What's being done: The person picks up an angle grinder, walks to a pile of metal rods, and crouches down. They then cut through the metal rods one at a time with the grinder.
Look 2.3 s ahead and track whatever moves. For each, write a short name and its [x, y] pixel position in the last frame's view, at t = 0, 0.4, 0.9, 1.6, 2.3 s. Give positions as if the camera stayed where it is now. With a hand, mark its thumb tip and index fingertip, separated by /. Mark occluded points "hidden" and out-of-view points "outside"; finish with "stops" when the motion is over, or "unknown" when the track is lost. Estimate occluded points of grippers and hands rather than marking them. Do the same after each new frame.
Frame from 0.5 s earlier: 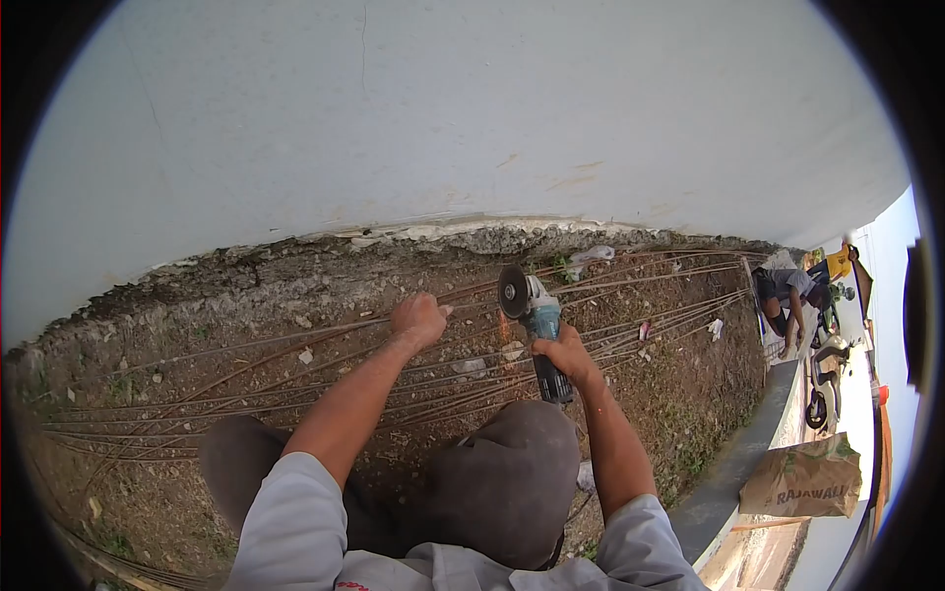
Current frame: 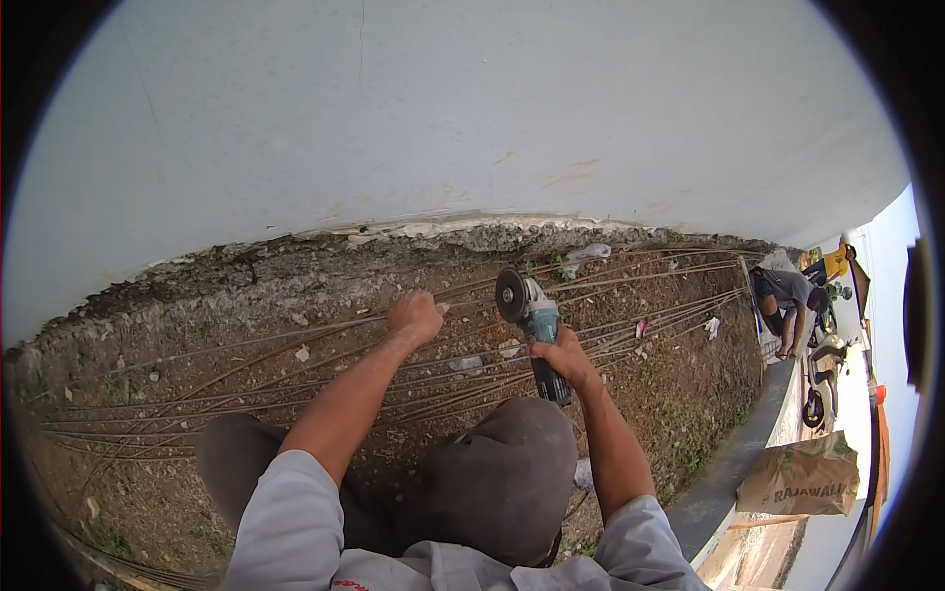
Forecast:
teal angle grinder: [539, 329] [543, 331] [604, 322] [584, 319] [569, 328]
left hand: [446, 307]/[426, 317] [443, 306]/[425, 317] [449, 308]/[438, 300] [541, 373]/[528, 351] [546, 376]/[522, 354]
right hand: [534, 349]/[542, 339] [537, 348]/[541, 337] [596, 318]/[597, 321] [576, 311]/[578, 316] [553, 323]/[552, 328]

